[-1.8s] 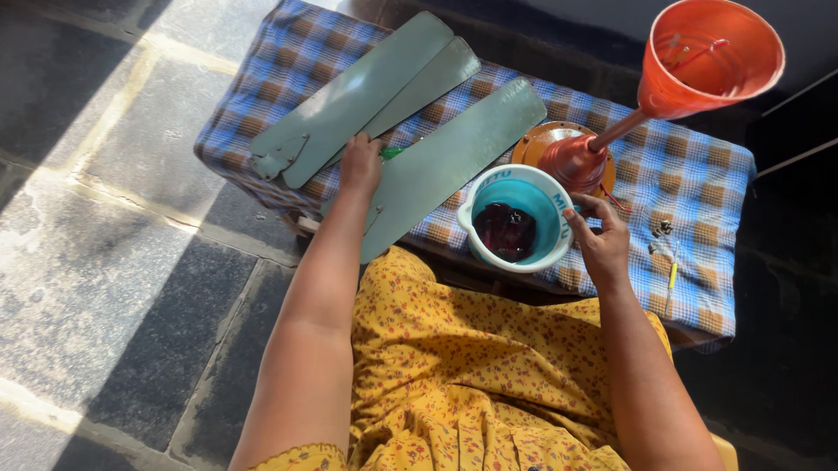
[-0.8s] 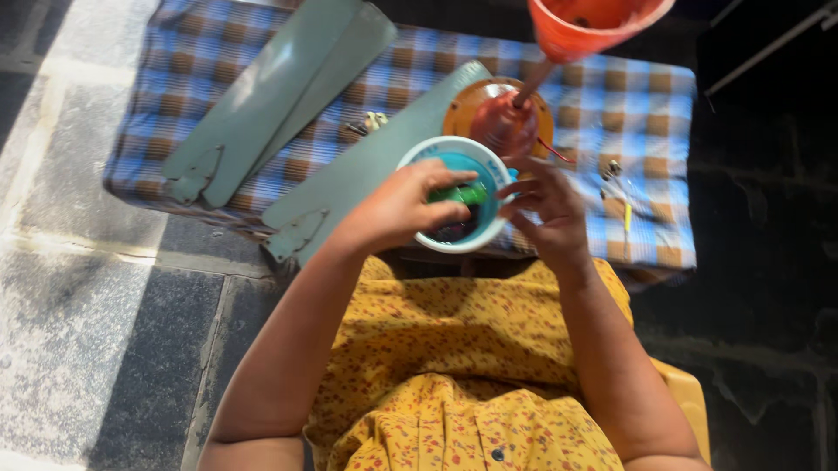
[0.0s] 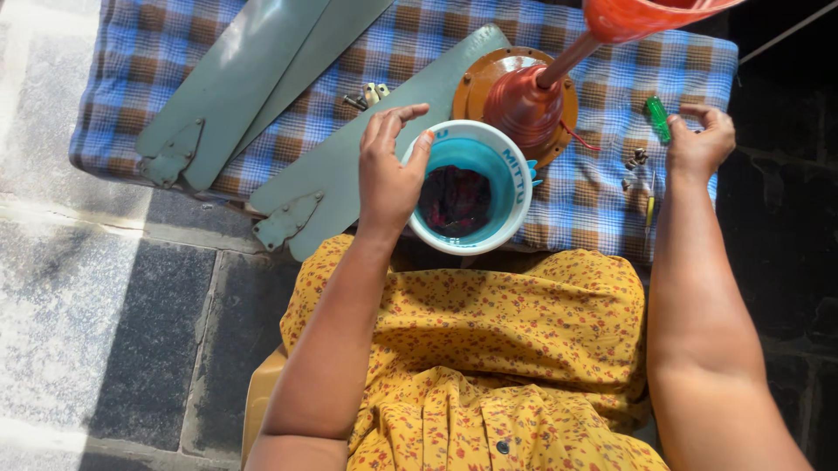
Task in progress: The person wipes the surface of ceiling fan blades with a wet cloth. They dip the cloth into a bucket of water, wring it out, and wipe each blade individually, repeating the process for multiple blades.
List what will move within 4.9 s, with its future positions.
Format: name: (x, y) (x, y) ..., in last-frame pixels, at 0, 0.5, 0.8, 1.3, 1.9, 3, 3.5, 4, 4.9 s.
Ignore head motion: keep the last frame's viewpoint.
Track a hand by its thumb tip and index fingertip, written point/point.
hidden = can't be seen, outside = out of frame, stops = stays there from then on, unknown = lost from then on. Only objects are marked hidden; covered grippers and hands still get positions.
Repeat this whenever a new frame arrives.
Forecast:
dark maroon cloth: (454, 200) (433, 195) (449, 202) (465, 184) (471, 204) (469, 171) (464, 188) (464, 191) (476, 207)
left hand: (429, 135)/(423, 108) (416, 142)/(422, 115) (422, 144)/(427, 116) (429, 141)/(433, 118) (431, 138)/(430, 117) (427, 127)/(432, 114) (428, 128)/(434, 117) (432, 133)/(436, 121) (438, 182)/(435, 160)
right hand: (678, 110)/(687, 102) (435, 218)/(424, 184) (451, 211)/(441, 195) (464, 173)/(467, 156) (448, 164)/(444, 167) (475, 147)/(457, 139) (463, 131)/(477, 176) (455, 146)/(470, 190) (464, 148)/(476, 191)

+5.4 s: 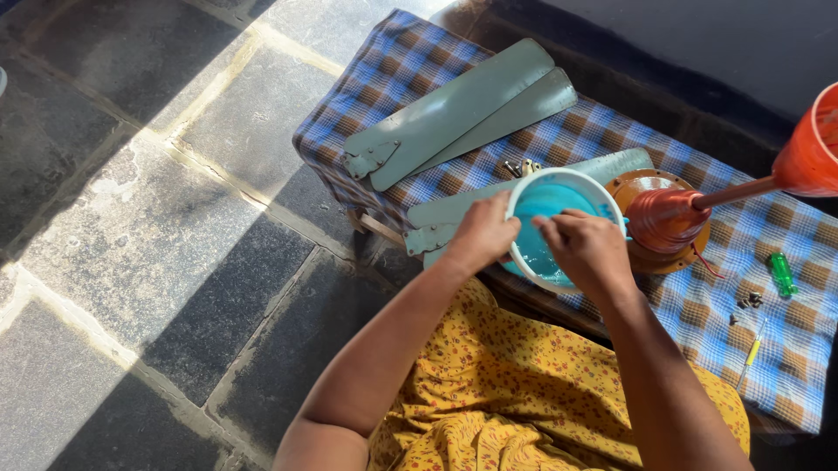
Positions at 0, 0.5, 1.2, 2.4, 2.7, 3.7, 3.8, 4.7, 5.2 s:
small teal bucket with white rim: (560, 229) (427, 66) (356, 56) (349, 71) stops
dark maroon cloth: (608, 225) (605, 195) (553, 199) (457, 217) (526, 196) (482, 182) (472, 186) (381, 222) (552, 187)
grey-green fan blade: (491, 204) (491, 204) (491, 204) (526, 201) (510, 204) (466, 188) (460, 193) (472, 207) (483, 203)
left hand: (516, 220)/(515, 196) (387, 87)/(377, 77) (361, 59)/(324, 37) (419, 231)/(410, 220) (415, 232)/(414, 227) (359, 183)/(364, 195) (352, 182)/(357, 197) (330, 201)/(352, 169) (405, 228)/(389, 189)
right hand: (536, 225)/(552, 239) (627, 172)/(600, 164) (567, 188)/(563, 184) (445, 231)/(450, 203) (518, 203)/(518, 182) (466, 196)/(466, 175) (457, 199)/(472, 158) (383, 218)/(372, 190) (552, 165)/(551, 151)

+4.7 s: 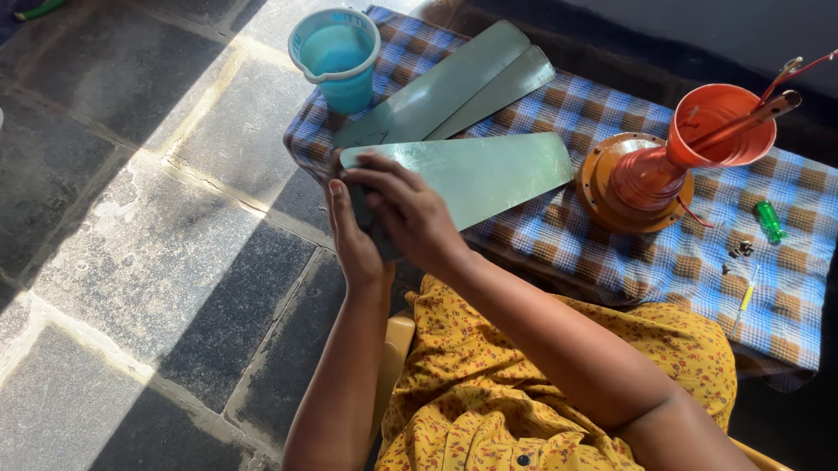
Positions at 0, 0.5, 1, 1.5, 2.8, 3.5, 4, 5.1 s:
dark maroon cloth: (380, 203) (543, 160) (514, 162) (469, 160) hidden (426, 176) (487, 197) (350, 175)
grey-green fan blade: (465, 181) (477, 180) (421, 200) (426, 195) (443, 200) (460, 188) (442, 171) (454, 193)
left hand: (330, 187)/(348, 158) (404, 208)/(385, 173) (319, 215)/(311, 190) (321, 220)/(312, 192) (304, 239)/(325, 177) (385, 223)/(375, 180) (317, 201)/(292, 147) (285, 215)/(309, 165)
right hand: (381, 199)/(368, 173) (541, 139)/(538, 126) (510, 151)/(504, 140) (469, 154)/(462, 138) (357, 252)/(342, 230) (430, 173)/(419, 153) (456, 192)/(461, 190) (358, 191)/(336, 162)

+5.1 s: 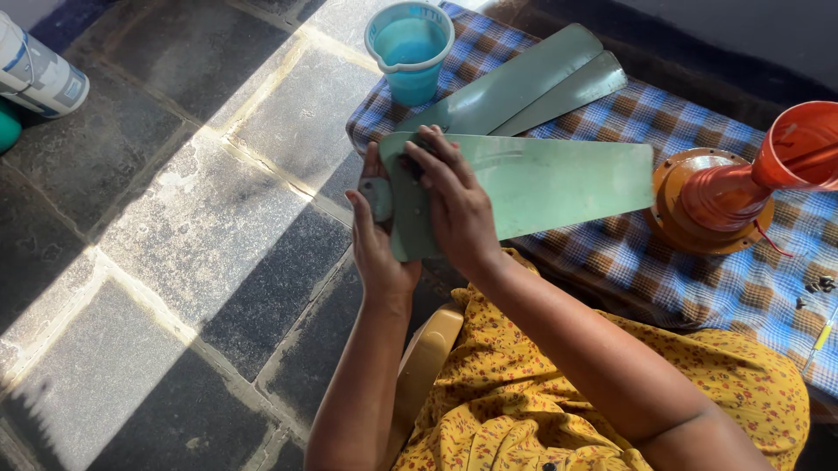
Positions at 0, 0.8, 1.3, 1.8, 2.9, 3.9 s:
dark maroon cloth: (416, 160) (363, 169) (402, 194) (525, 154) hidden (557, 160)
grey-green fan blade: (517, 187) (504, 187) (507, 185) (496, 196) (487, 177) (481, 182)
left hand: (349, 194)/(373, 148) (363, 195)/(366, 157) (365, 198)/(392, 152) (376, 194)/(382, 157) (355, 187)/(375, 159) (347, 183)/(360, 158)
right hand: (422, 176)/(404, 145) (380, 219)/(358, 193) (409, 206)/(392, 185) (525, 159)/(517, 134) (404, 199)/(385, 172) (560, 153)/(551, 142)

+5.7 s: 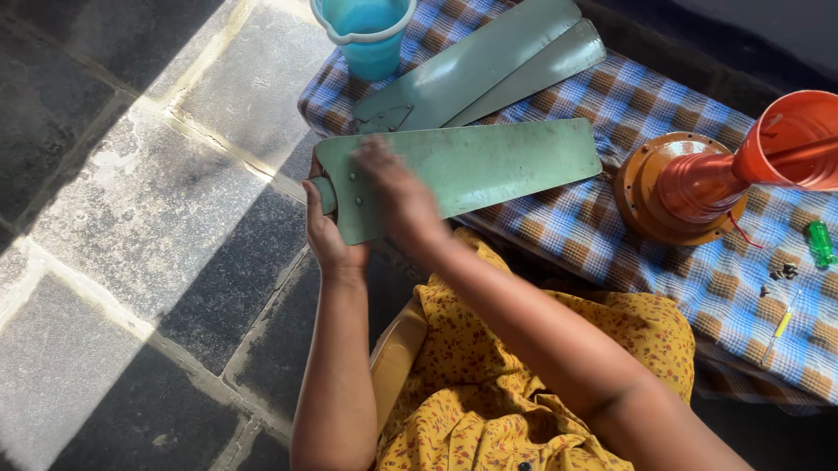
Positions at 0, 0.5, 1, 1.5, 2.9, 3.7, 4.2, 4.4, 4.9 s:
dark maroon cloth: hidden (546, 155) (488, 159) (361, 157) (516, 137) (392, 160) (587, 124) (610, 113) (500, 196)
grey-green fan blade: (458, 173) (454, 174) (459, 174) (458, 186) (468, 185) (507, 157) (492, 147) (493, 145) (506, 135)
left hand: (307, 187)/(324, 155) (305, 183)/(323, 147) (297, 189)/(326, 148) (317, 185)/(341, 150) (377, 202)/(361, 167) (381, 182)/(375, 153) (379, 173)/(376, 148) (382, 168)/(378, 144) (393, 174)/(396, 155)
right hand: (388, 188)/(370, 148) (549, 128)/(544, 111) (493, 174)/(486, 142) (382, 161)/(359, 136) (600, 76)/(553, 115) (412, 184)/(401, 157) (589, 99)/(589, 85) (616, 94)/(622, 82) (509, 188)/(522, 151)

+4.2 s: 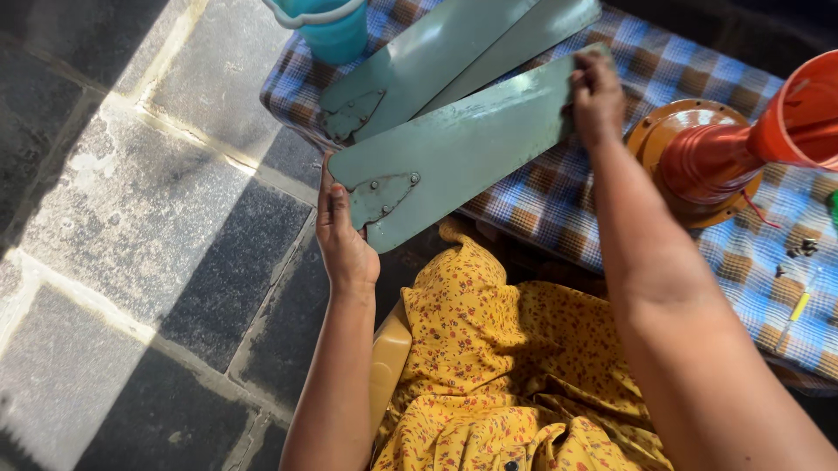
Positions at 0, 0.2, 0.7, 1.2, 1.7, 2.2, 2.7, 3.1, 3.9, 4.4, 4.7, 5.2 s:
small teal bucket with white rim: (322, 22) (322, 22) (322, 22) (322, 22) (322, 22) outside (313, 11) (491, 229) (624, 345) (635, 342) (621, 326) (605, 317)
dark maroon cloth: (574, 102) (599, 87) (480, 193) (561, 208) (546, 214) (542, 200) (547, 194) (554, 262) (594, 320) (570, 312) (597, 289) (577, 309)
grey-green fan blade: (465, 144) (469, 136) (484, 146) (550, 195) (536, 172) (551, 183) stops
left hand: (337, 185)/(334, 155) (340, 180)/(336, 151) (353, 186)/(356, 162) (462, 258)/(499, 247) (429, 244)/(470, 218) (343, 50)/(298, 14) (331, 86)/(299, 75) (454, 302)/(442, 269) (554, 398)/(543, 369) (559, 390)/(552, 360) (546, 378)/(544, 350) (539, 369)/(534, 343)
right hand: (575, 75)/(574, 58) (605, 65)/(611, 50) (489, 185)/(501, 142) (556, 177)/(555, 178) (540, 197)/(546, 188) (536, 220)/(546, 167) (538, 200)/(568, 157) (544, 276)/(536, 255) (638, 296)/(623, 279) (570, 321)/(548, 284) (588, 293)/(596, 245) (569, 299)/(560, 274)

